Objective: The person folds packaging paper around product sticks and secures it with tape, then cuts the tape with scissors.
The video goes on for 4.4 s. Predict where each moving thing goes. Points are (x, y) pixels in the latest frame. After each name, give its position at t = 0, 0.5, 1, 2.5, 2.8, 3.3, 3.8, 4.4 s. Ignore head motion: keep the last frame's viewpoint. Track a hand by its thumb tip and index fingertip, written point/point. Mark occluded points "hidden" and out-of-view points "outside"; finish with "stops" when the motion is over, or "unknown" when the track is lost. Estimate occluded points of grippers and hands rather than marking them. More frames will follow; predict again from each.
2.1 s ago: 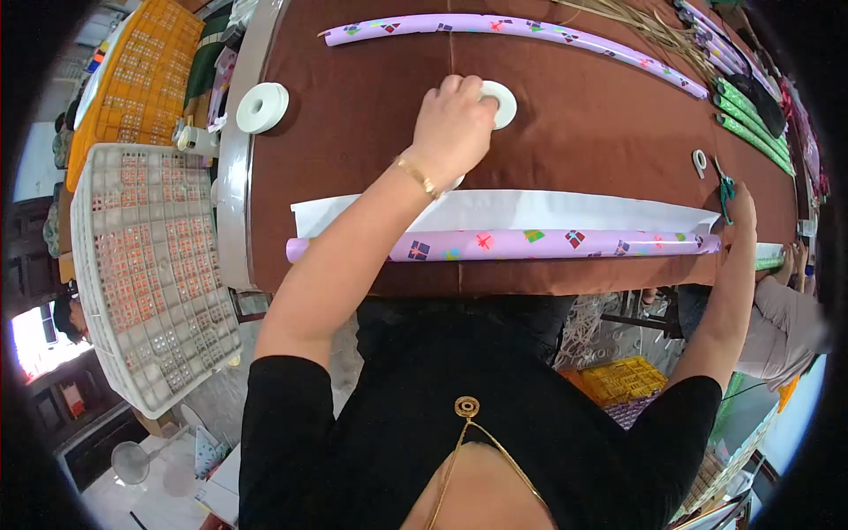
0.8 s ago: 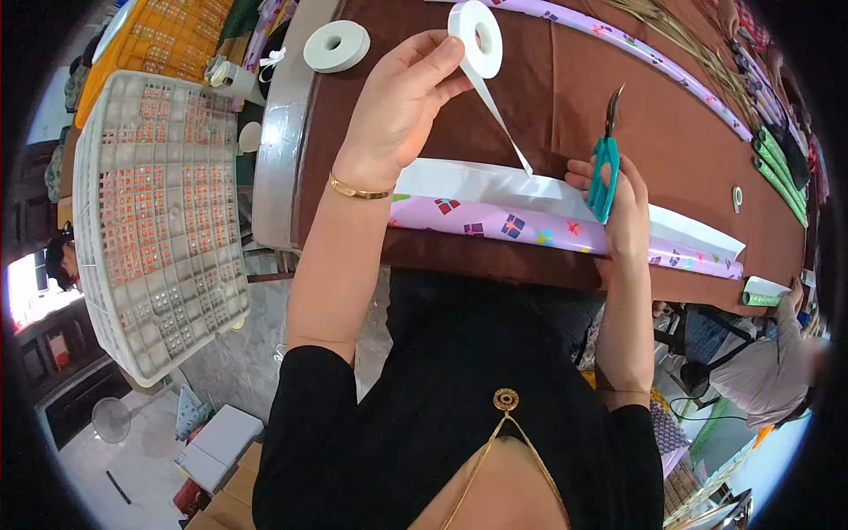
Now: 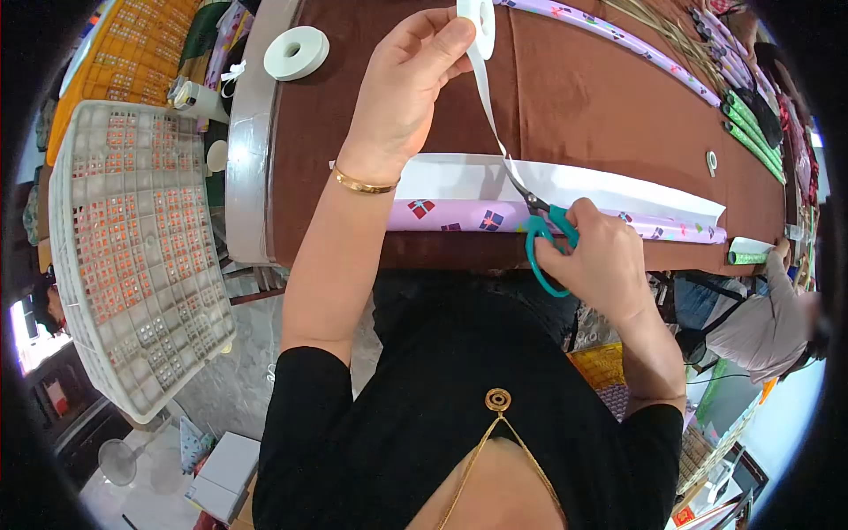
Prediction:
white tape roll: (478, 24) (473, 21) (242, 93) (298, 141) stops
teal-handled scissors: (543, 223) (535, 212) (552, 185) (592, 90) stops
purple gift-print paper roll with loose white flap: (527, 209) (527, 209) (527, 209) (564, 217) (555, 216) (560, 215) stops
left hand: (440, 25)/(460, 15) (424, 25)/(446, 12) (246, 112)/(233, 98) (429, 252)/(403, 205) (419, 234)/(386, 191) (395, 199)/(371, 153) (391, 198)/(363, 148) (382, 194)/(359, 147)
right hand: (549, 236)/(577, 229) (542, 223)/(568, 224) (554, 201)/(576, 197) (569, 148)/(575, 145) (430, 173)/(424, 155) (415, 182)/(414, 174) (407, 188)/(398, 180) (404, 185)/(401, 180)

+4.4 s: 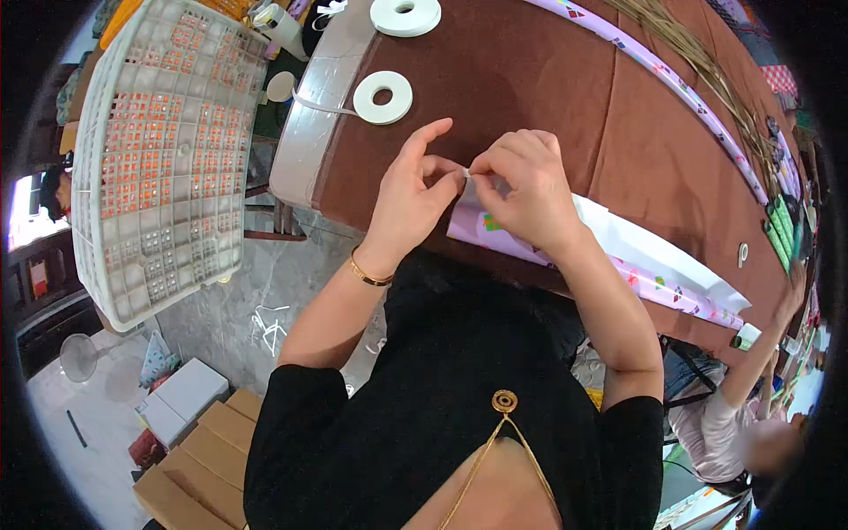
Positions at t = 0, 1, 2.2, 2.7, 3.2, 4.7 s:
purple gift-print paper roll with loose white flap: (599, 260) (595, 260) (601, 256) (600, 258) (615, 256) (621, 269)
thin white strip of tape backing: hidden (467, 177) (500, 163) (548, 155) hidden hidden
left hand: (457, 178)/(448, 125) (454, 181)/(428, 109) (457, 182)/(426, 110) (526, 256)/(529, 215) (527, 257)/(535, 212) (614, 198)/(611, 190)
right hand: (483, 178)/(484, 172) (484, 180)/(483, 173) (518, 150)/(518, 152) (563, 133)/(561, 136) (721, 302)/(726, 299) (629, 228)/(633, 222)

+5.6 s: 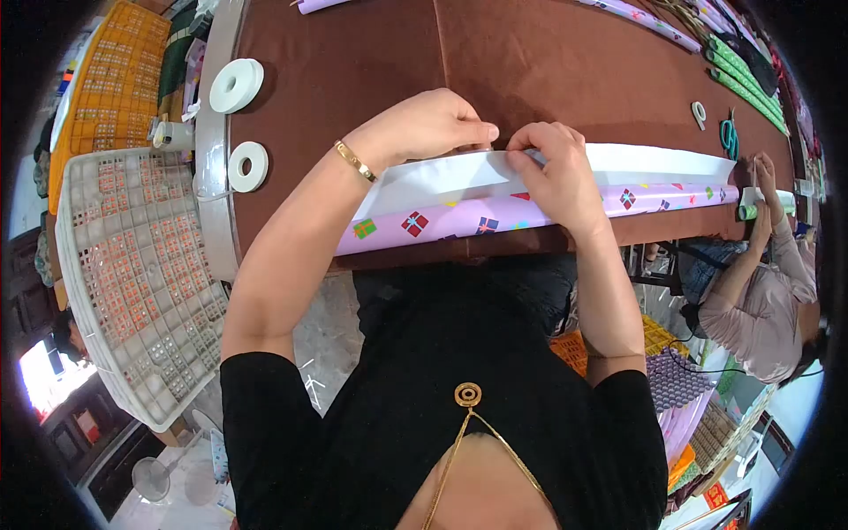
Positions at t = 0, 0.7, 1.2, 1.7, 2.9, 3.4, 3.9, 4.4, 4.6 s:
purple gift-print paper roll with loose white flap: (517, 205) (516, 205) (517, 205) (513, 203) (504, 201) (499, 201) (493, 202) stops
left hand: (487, 145)/(475, 151) (482, 143)/(472, 150) (483, 151)/(471, 148) (449, 154)/(436, 160) (429, 151)/(414, 161) (395, 171)/(393, 170) (364, 164)/(358, 177) (338, 188)/(341, 182) (340, 174)/(340, 178)
right hand: (515, 155)/(519, 151) (515, 153)/(504, 134) (514, 153)/(504, 137) (514, 153)/(503, 135) (500, 148)/(509, 149) stops

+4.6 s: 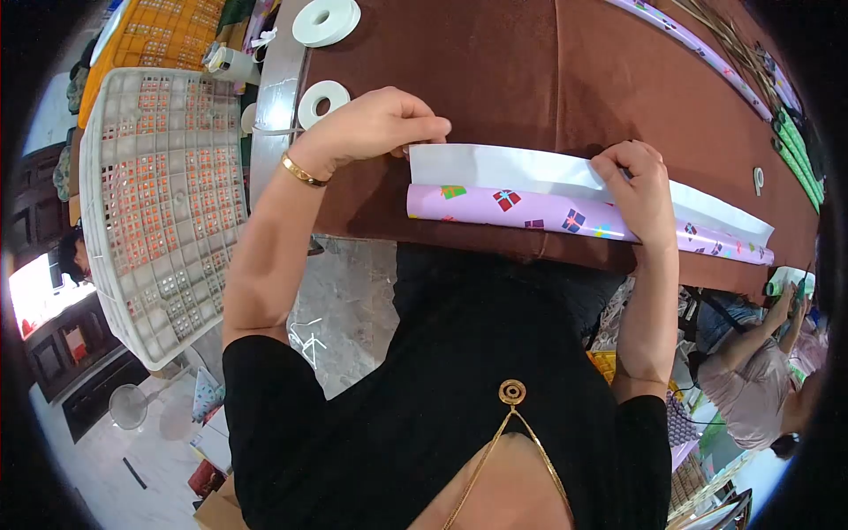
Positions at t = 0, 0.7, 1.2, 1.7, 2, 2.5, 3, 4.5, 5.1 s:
white tape roll: (323, 105) (323, 105) (323, 105) (323, 105) (323, 105) (323, 105) (323, 105) (339, 97) (505, 197)
purple gift-print paper roll with loose white flap: (583, 211) (579, 209) (578, 210) (579, 208) (579, 208) (582, 207) (587, 205) (558, 210) (564, 201)
left hand: (439, 140)/(433, 144) (396, 148)/(407, 151) (411, 153)/(411, 154) (412, 142)/(409, 146) (407, 137)/(410, 145) (384, 120)/(382, 117) (476, 202)/(467, 168) (477, 211)/(465, 189) (413, 180)/(418, 127)
right hand: (600, 161)/(605, 161) (601, 161)/(605, 162) (601, 160)/(605, 162) (599, 159)/(604, 160) (601, 160)/(605, 161) (600, 158)/(606, 158) (598, 140)/(593, 120) (351, 119)/(350, 93) (543, 243)/(535, 213)

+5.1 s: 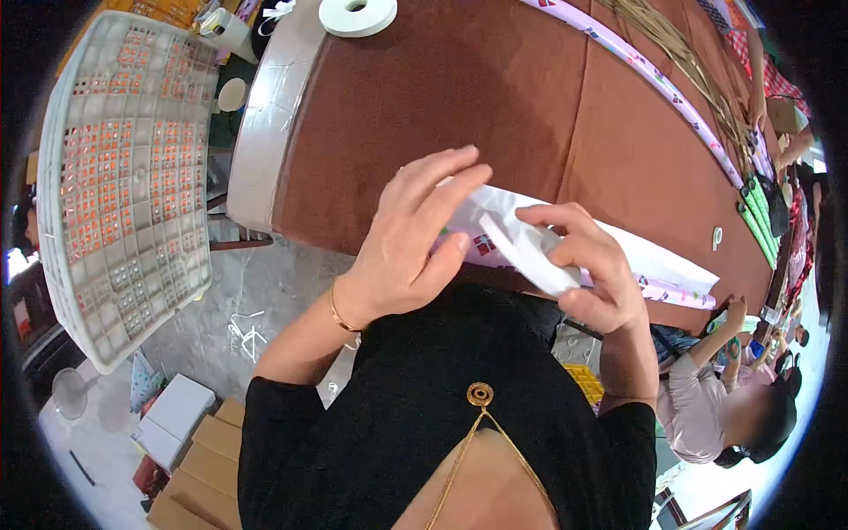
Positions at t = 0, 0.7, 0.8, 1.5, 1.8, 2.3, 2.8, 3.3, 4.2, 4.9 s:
white tape roll: (533, 254) (616, 233) (612, 227) (609, 205) (601, 207) (599, 205) (596, 204) (593, 203) (616, 208) (678, 257)
purple gift-print paper roll with loose white flap: (572, 258) (572, 258) (572, 258) (558, 252) (557, 252) (558, 253) (556, 253) (554, 252) (557, 265) (565, 266)
left hand: (450, 222)/(465, 170) (446, 212)/(441, 203) (447, 201)/(440, 198) (450, 188)/(435, 191) (447, 186)/(432, 189) (448, 184)/(431, 187) (447, 183)/(432, 187) (438, 181)/(410, 185) (534, 263)/(542, 214) (532, 256)/(535, 211)
right hand: (558, 299)/(554, 271) (593, 261)/(622, 247) (596, 251)/(620, 243) (581, 219)/(606, 211) (575, 220)/(600, 214) (574, 216)/(598, 213) (571, 215)/(597, 217) (570, 213)/(594, 213) (589, 221)/(617, 212) (662, 255)/(683, 260)

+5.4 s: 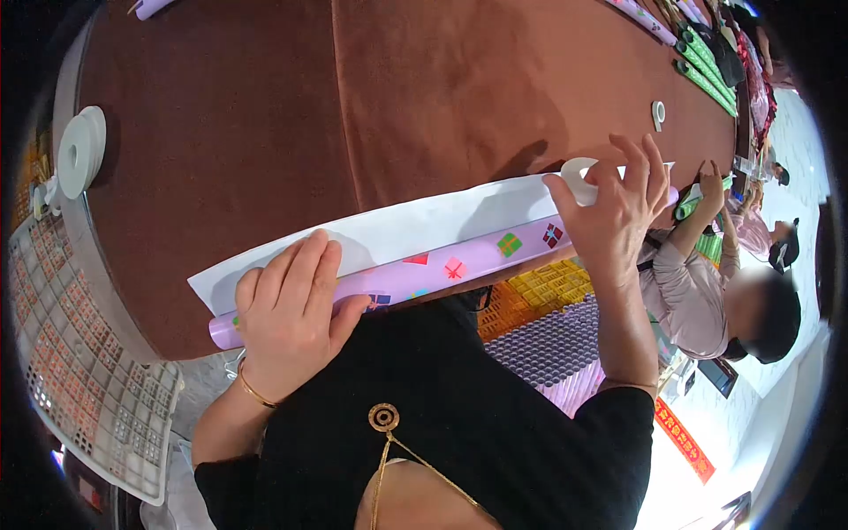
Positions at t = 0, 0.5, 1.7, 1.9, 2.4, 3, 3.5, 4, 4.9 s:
white tape roll: (583, 180) (597, 194) (562, 189) (561, 187) (552, 194) (603, 187) (604, 185) (594, 194) (591, 188)
purple gift-print paper roll with loose white flap: (424, 264) (434, 264) (445, 257) (448, 255) (448, 258) (458, 256) (462, 256) (456, 261) (471, 253)
left hand: (355, 296)/(329, 247) (422, 305)/(435, 243) (453, 314)/(455, 229) (451, 307)/(459, 226) (442, 315)/(439, 229) (458, 311)/(448, 215) (458, 307)/(472, 218) (450, 318)/(454, 231) (486, 275)/(486, 204)
right hand: (561, 179)/(594, 178) (570, 193)/(609, 197) (538, 196)/(575, 194) (536, 193)/(574, 191) (524, 214)/(553, 191) (583, 190)/(612, 188) (585, 186)/(610, 181) (574, 200)/(604, 192) (572, 194)/(601, 188)

